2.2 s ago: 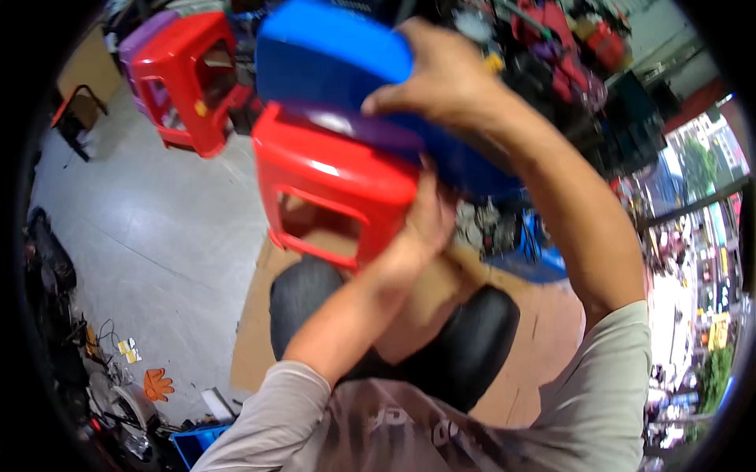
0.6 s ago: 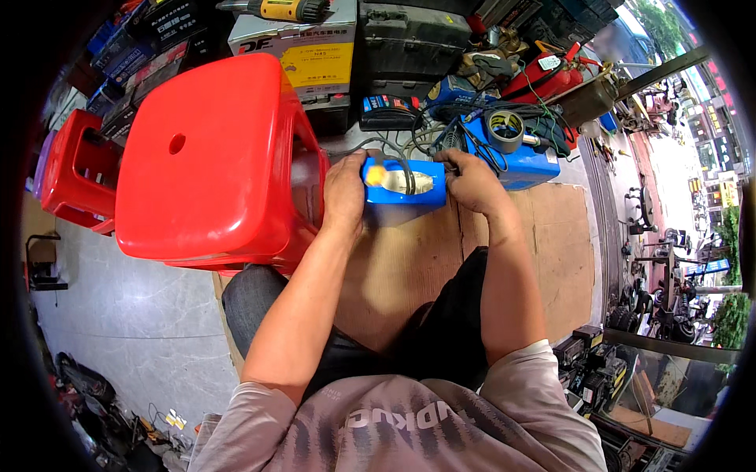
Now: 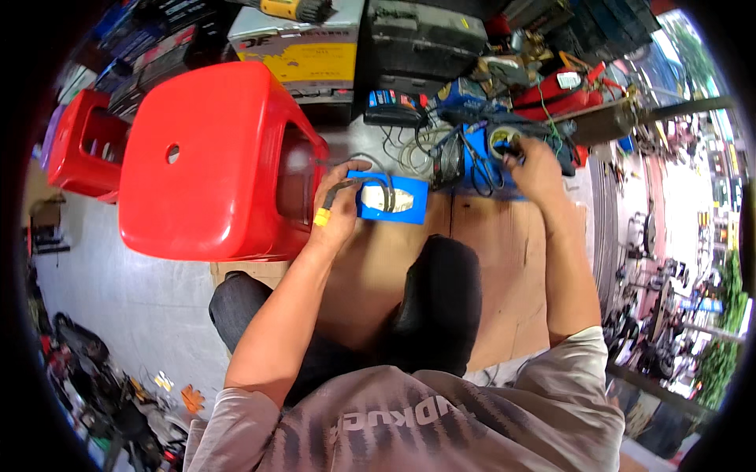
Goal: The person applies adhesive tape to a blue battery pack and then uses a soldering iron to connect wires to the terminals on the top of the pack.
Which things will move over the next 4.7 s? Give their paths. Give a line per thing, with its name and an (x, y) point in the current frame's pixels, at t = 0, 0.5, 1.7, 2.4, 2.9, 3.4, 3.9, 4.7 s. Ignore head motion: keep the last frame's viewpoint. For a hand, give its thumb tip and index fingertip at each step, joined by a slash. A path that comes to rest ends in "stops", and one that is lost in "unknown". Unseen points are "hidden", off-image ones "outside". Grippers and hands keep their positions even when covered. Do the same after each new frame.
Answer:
blue battery pack with cables and yellow connector: (390, 199) (377, 196) (382, 193) (388, 200) (388, 200) (388, 200) (384, 198) (404, 221)
roll of silver duct tape: (506, 143) (499, 142) (450, 167) (480, 222) (479, 254) (476, 239) (489, 241) (485, 218)
left hand: (353, 183)/(364, 169) (350, 173)/(356, 156) (352, 178)/(351, 163) (334, 259)/(331, 271) (393, 255)/(405, 251) (345, 236)/(355, 231) (350, 176)/(358, 165) (312, 143)/(370, 183)
right hand: (508, 159)/(516, 148) (497, 165)/(500, 156) (487, 181)/(474, 180) (536, 230)/(506, 216) (536, 243)/(507, 243) (528, 232)/(492, 220) (539, 235)/(504, 215) (530, 210)/(504, 191)

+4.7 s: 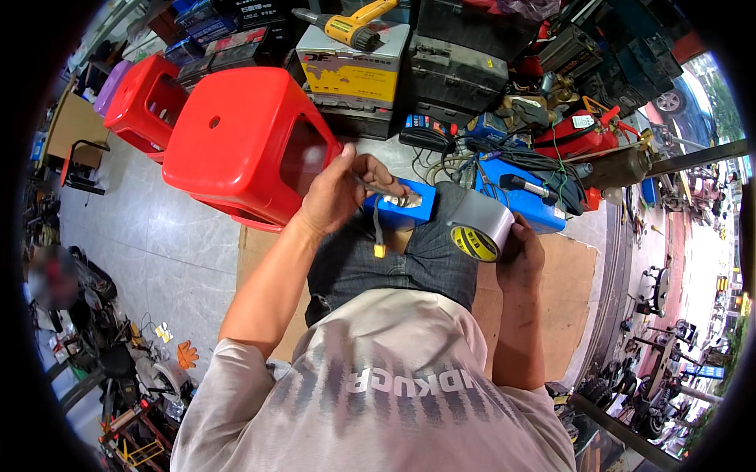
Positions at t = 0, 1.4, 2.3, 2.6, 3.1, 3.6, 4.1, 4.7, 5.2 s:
roll of silver duct tape: (480, 228) (451, 187) (453, 168) (437, 163) (450, 177) (454, 181) (456, 169) (481, 104) (300, 43)
left hand: (347, 142)/(385, 179) (397, 196)/(426, 155) (406, 154)/(405, 159) (392, 145)/(391, 152) (374, 160)/(373, 168) (373, 159)/(373, 169) (383, 141)/(378, 148) (415, 98)/(412, 109) (303, 73)/(302, 59)
right hand: (520, 225)/(499, 208) (487, 173)/(461, 168) (481, 148)/(469, 151) (447, 142)/(449, 148) (427, 158)/(447, 151) (427, 164)/(448, 156) (442, 142)/(459, 143) (494, 86)/(487, 86) (483, 154)/(492, 150)

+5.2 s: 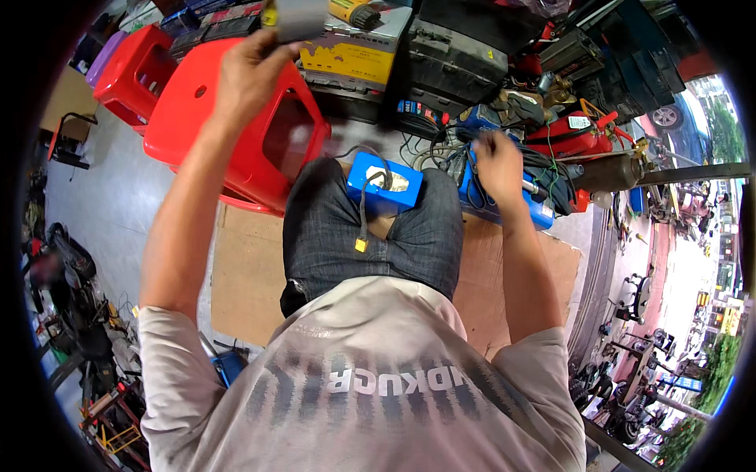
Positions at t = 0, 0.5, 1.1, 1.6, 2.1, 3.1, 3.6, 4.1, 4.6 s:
roll of silver duct tape: (295, 17) (231, 43) (219, 52) (217, 52) (218, 51) hidden hidden hidden hidden
black-handled scissors: (475, 186) (469, 178) (428, 179) (431, 174) (438, 176) (425, 159) (392, 152) (379, 151) (367, 143)
left hand: (296, 46)/(296, 32) (237, 55)/(236, 46) (229, 56)/(229, 46) (227, 54)/(225, 46) (229, 53)/(224, 46) (234, 56)/(237, 44) (224, 54)/(228, 42) (237, 53)/(240, 40) (238, 51)/(240, 37)
right hand: (474, 143)/(483, 140) (479, 195)/(488, 185) (446, 201)/(451, 173) (452, 182)/(442, 164) (459, 184)/(452, 167) (450, 175)/(452, 155) (430, 165)/(423, 145) (418, 150)/(399, 134) (390, 124)/(379, 123)

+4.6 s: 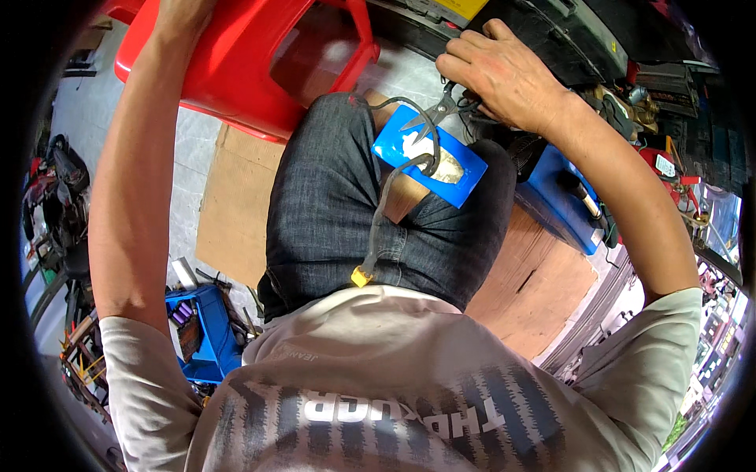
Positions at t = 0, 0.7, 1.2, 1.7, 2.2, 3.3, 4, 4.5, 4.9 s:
blue battery pack with cables and yellow connector: (430, 157) (430, 157) (427, 158) (434, 134) (400, 165) (387, 129) stops
black-handled scissors: (443, 110) (440, 91) (417, 91) (457, 63) (451, 94) (491, 199) (474, 137) (478, 128) (493, 118)
right hand: (468, 75)/(455, 69) (466, 89)/(467, 69) (400, 140)/(387, 99) (429, 84)/(445, 69) (416, 120)/(457, 116) (487, 208)/(513, 197) (492, 157)/(502, 135) (500, 143)/(503, 122) (511, 133)/(524, 110)

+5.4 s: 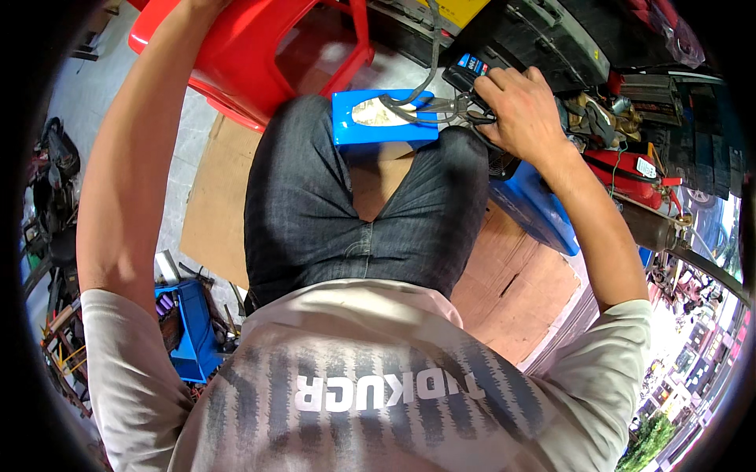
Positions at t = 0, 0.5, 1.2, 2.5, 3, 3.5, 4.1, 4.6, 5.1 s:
roll of silver duct tape: hidden hidden hidden hidden hidden hidden (463, 79) (548, 159) (520, 208)
black-handled scissors: (456, 109) (457, 106) (459, 103) (458, 97) (506, 149) (486, 214) (465, 269) stops
left hand: outside outside outside outside outside outside (422, 143)/(431, 115) (420, 208)/(442, 186) (405, 154)/(408, 116)
right hand: (482, 119)/(480, 89) (492, 101)/(480, 79) (495, 97)/(489, 85) (494, 83)/(485, 75) (486, 151)/(517, 158) (457, 260)/(463, 261) (511, 176)/(535, 138) (514, 201)/(562, 172) (505, 269)/(544, 198)

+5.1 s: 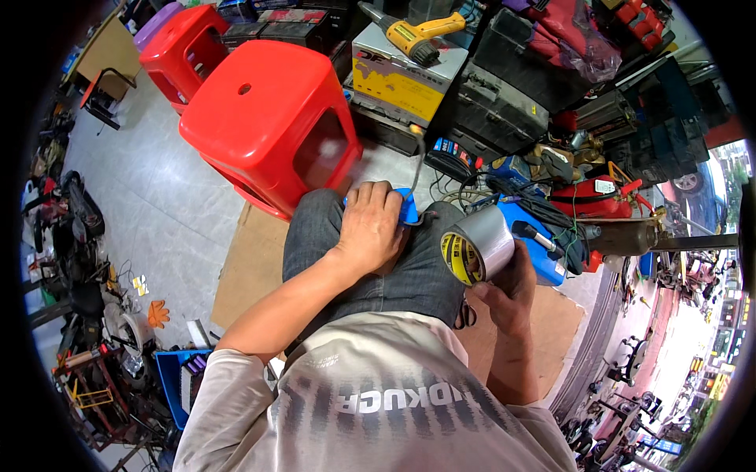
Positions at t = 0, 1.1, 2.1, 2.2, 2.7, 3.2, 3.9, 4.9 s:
roll of silver duct tape: (477, 247) (410, 233) (411, 241) (412, 242) (417, 243) (450, 242) (433, 215) (433, 213)
left hand: (399, 229)/(396, 202) (390, 182)/(379, 189) (370, 240)/(372, 242) (372, 242)/(372, 243) (376, 242)/(371, 246) (363, 239)/(357, 245) (353, 220)/(345, 225) (351, 215)/(343, 216)
right hand: (474, 288)/(495, 236) (414, 221)/(398, 215) (425, 225)/(412, 227) (426, 226)/(413, 226) (422, 241)/(419, 233) (431, 238)/(458, 233) (419, 209)/(440, 201) (419, 215)/(443, 202)

